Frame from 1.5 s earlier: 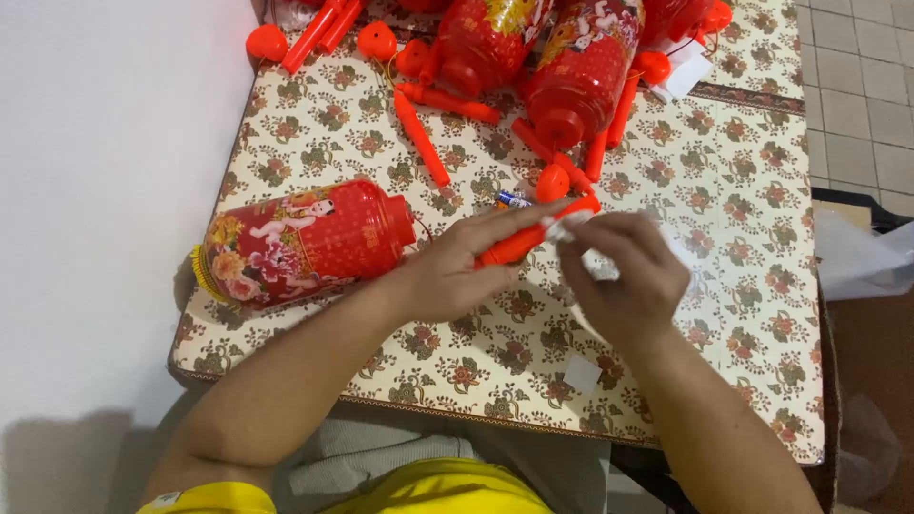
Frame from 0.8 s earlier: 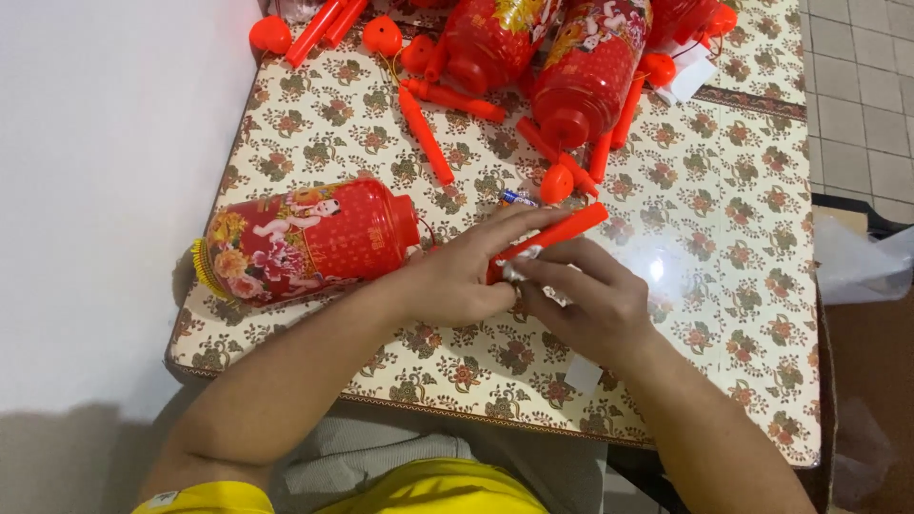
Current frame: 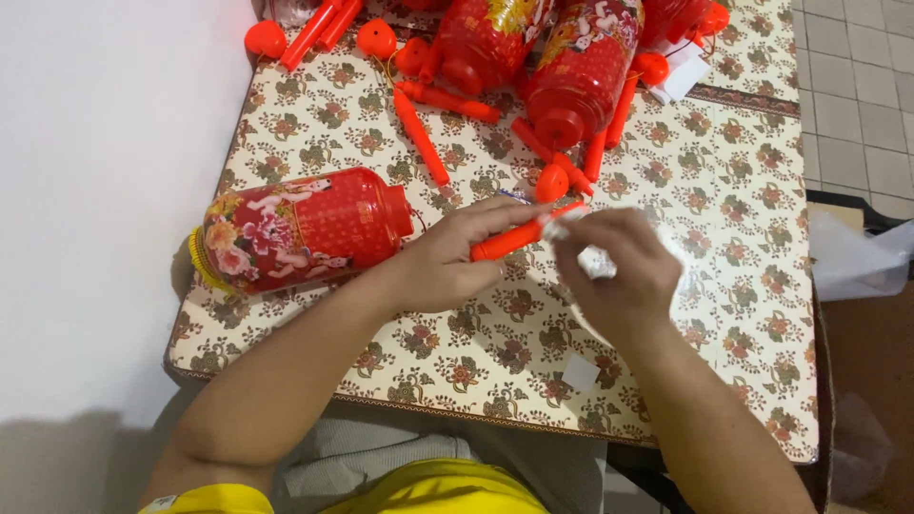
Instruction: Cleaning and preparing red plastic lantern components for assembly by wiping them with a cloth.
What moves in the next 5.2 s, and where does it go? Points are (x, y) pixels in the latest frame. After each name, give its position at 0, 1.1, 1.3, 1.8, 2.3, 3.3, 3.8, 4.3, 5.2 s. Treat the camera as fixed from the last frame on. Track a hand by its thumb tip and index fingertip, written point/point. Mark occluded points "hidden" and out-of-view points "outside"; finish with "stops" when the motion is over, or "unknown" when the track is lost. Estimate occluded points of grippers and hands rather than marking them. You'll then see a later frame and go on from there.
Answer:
red plastic lantern handle stick: (528, 233) (529, 233) (523, 238) (524, 234) (527, 233) (543, 204) (493, 218) (489, 270) (479, 268)
crumpled white wiping cloth: (554, 228) (568, 215) (540, 233) (533, 238) (554, 223) (604, 234) (556, 264) (517, 275) (491, 232)
red floral lantern with yellow tassel: (303, 231) (303, 231) (303, 231) (303, 231) (303, 231) (283, 228) (283, 228) (289, 235) (298, 236)
red heart-shaped piece on a cord: hidden hidden hidden hidden hidden (441, 193) (419, 170) (442, 179) (448, 185)
left hand: (488, 266)/(546, 215) (510, 251)/(546, 202) (514, 250)/(550, 200) (513, 249)/(548, 199) (510, 247)/(544, 201) (526, 262)/(489, 298) (443, 171)/(490, 181) (463, 180)/(507, 218) (465, 181)/(502, 220)
right hand: (562, 233)/(559, 228) (576, 218)/(574, 210) (546, 240)/(540, 231) (539, 243)/(533, 232) (559, 230)/(559, 225) (597, 223)/(595, 198) (527, 260)/(532, 232) (511, 282)/(500, 261) (506, 239)/(491, 224)

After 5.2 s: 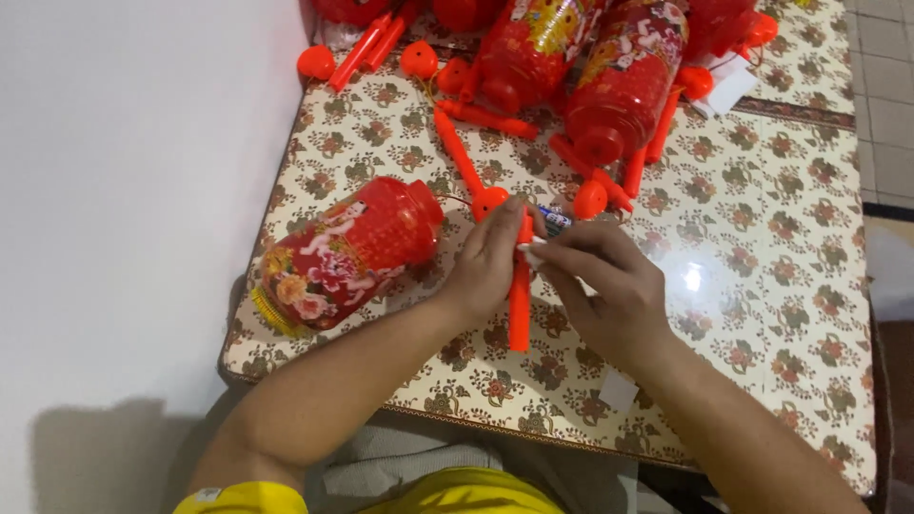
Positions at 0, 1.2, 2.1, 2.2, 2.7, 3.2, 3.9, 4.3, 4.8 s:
crumpled white wiping cloth: (533, 250) (541, 256) (525, 266) (525, 266) (525, 264) (517, 278) (518, 274) (499, 306) (513, 277)
left hand: (507, 201)/(543, 237) (507, 197)/(533, 236) (522, 207)/(543, 251) (524, 207)/(542, 251) (526, 206)/(542, 253) (529, 202)/(545, 246) (522, 205)/(532, 248) stops
right hand: (546, 257)/(533, 243) (559, 268)/(560, 251) (532, 274)/(529, 271) (533, 274)/(529, 270) (533, 270)/(535, 271) (528, 291)/(522, 291) (526, 281)/(520, 280) (505, 312)/(508, 319) (524, 275)/(517, 276)

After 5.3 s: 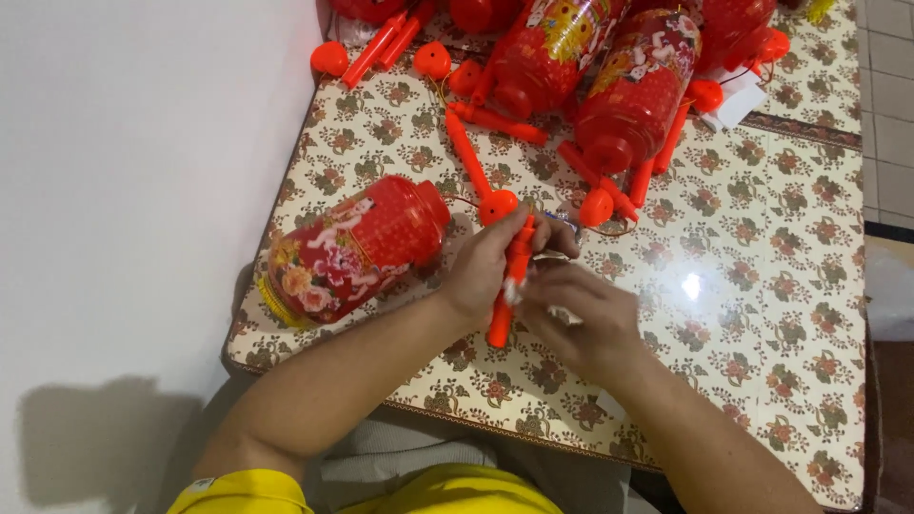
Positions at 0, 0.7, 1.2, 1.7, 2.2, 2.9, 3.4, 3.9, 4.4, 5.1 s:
red plastic lantern handle stick: (511, 283) (523, 269) (517, 270) (515, 282) (520, 287) (520, 294) (523, 290) (525, 287) (523, 292) (533, 284)
crumpled white wiping cloth: (513, 291) (550, 294) (575, 295) (543, 266) (535, 274) (530, 288) (535, 279) (545, 275) (532, 280) (537, 280)
left hand: (524, 204)/(538, 247) (514, 204)/(535, 220) (519, 198)/(552, 208) (505, 217)/(535, 243) (525, 220)/(560, 255) (535, 202)/(577, 256) (535, 212)/(562, 245) (538, 219)/(563, 251) (539, 213)/(579, 242) (532, 230)/(544, 230)
right hand: (521, 303)/(516, 302) (513, 295)/(532, 261) (542, 275)/(534, 264) (551, 277)/(542, 266) (546, 282)/(541, 269) (545, 288)/(536, 276) (536, 281)/(528, 279) (554, 274)/(548, 261) (541, 283)/(542, 277) (543, 279)/(546, 273)

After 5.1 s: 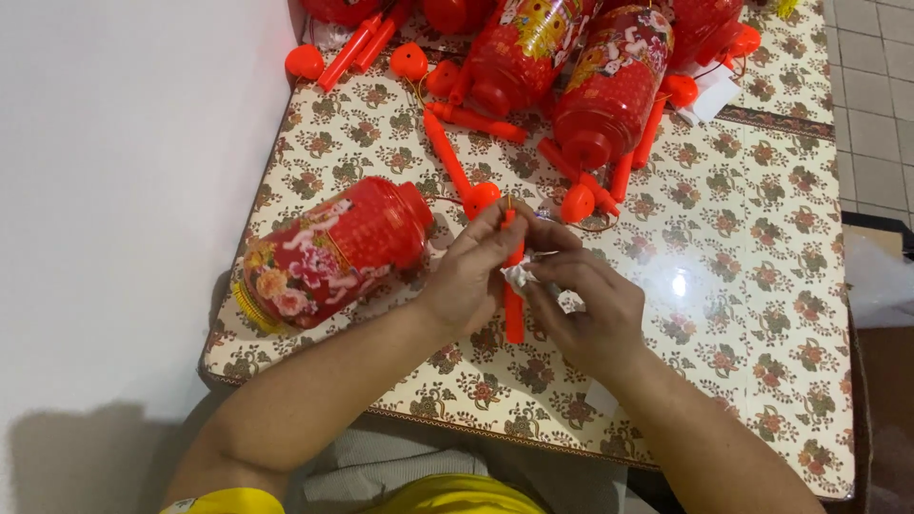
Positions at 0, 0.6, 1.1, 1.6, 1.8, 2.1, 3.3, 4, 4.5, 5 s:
crumpled white wiping cloth: (518, 276) (515, 286) (502, 290) (518, 281) (522, 273) (521, 270) (491, 315) (524, 262) (512, 274) (499, 304)
red heart-shaped piece on a cord: (483, 198) (478, 196) (463, 187) (478, 198) (476, 206) (474, 203) (486, 195) (488, 204) (480, 197) (486, 201)
left hand: (510, 225)/(524, 225) (521, 212)/(535, 226) (524, 213)/(533, 214) (527, 221)/(551, 225) (538, 225)/(555, 230) (529, 219)/(547, 222) (520, 213)/(537, 215) (523, 216)/(541, 214) (504, 209)/(534, 215) (505, 209)/(533, 224)
right hand: (524, 275)/(527, 269) (515, 290)/(524, 288) (513, 295)/(515, 293) (516, 279)/(518, 286) (520, 279)/(525, 283) (519, 272)/(523, 268) (497, 318)/(492, 316) (532, 267)/(521, 258) (522, 279)/(516, 271) (506, 311)/(506, 304)

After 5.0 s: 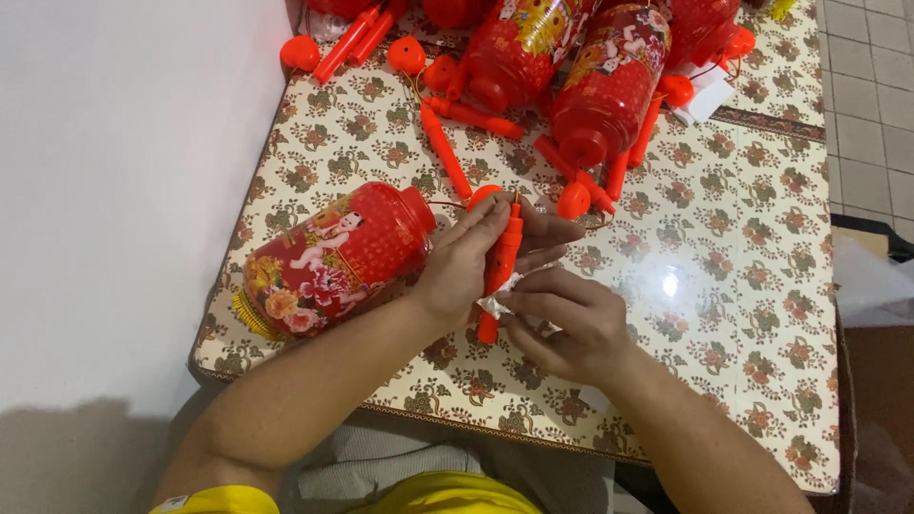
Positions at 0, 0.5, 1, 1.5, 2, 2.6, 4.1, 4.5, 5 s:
crumpled white wiping cloth: (496, 300) (515, 273) (534, 269) (542, 271) (534, 262) (542, 266) (526, 264) (520, 268) (506, 288)
left hand: (504, 205)/(531, 221) (501, 214)/(522, 218) (513, 209)/(539, 210) (521, 209)/(543, 209) (525, 203)/(552, 206) (518, 209)/(533, 210) (501, 212)/(530, 217) (507, 209)/(537, 221) (505, 199)/(543, 216)
right hand: (503, 307)/(503, 301) (522, 276)/(518, 269) (535, 272)/(534, 256) (529, 271)/(538, 260) (544, 266)/(544, 254) (522, 268)/(534, 254) (526, 264)/(526, 253) (522, 267)/(521, 268) (507, 287)/(501, 291)

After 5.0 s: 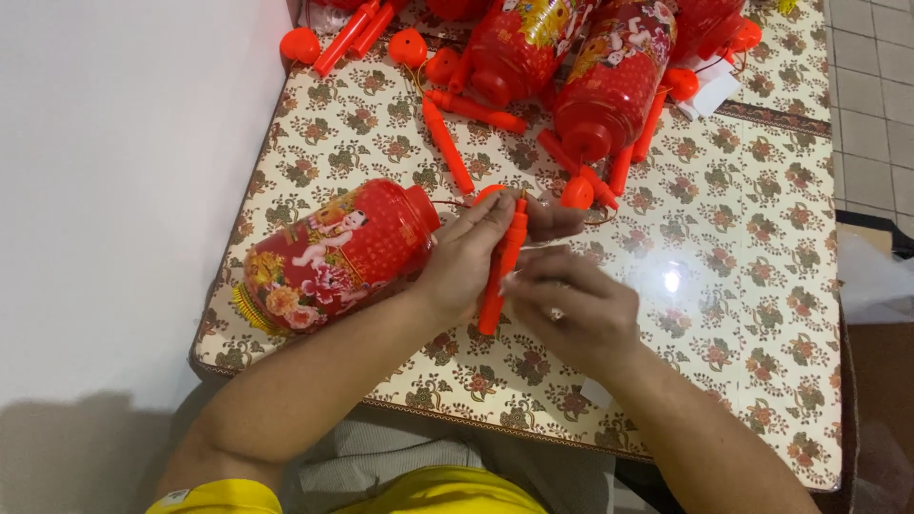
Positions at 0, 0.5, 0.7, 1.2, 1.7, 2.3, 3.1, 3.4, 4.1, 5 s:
crumpled white wiping cloth: (508, 284) (524, 261) (518, 269) (521, 272) (516, 272) (499, 297) (516, 271) (512, 273) (514, 274) (519, 268)
left hand: (507, 194)/(546, 211) (518, 199)/(558, 223) (511, 199)/(552, 223) (520, 206)/(555, 235) (510, 206)/(536, 241) (516, 212)/(532, 243) (521, 217)/(540, 238) (506, 208)/(527, 215) (518, 208)/(542, 226) (507, 215)/(533, 228)
right hand: (509, 282)/(504, 287) (524, 257)/(511, 257) (526, 266)/(511, 273) (532, 257)/(515, 268) (530, 269)/(518, 267) (509, 295)/(500, 294) (524, 271)/(515, 269) (529, 267)/(514, 263) (523, 276)/(512, 270) (535, 261)/(519, 255)

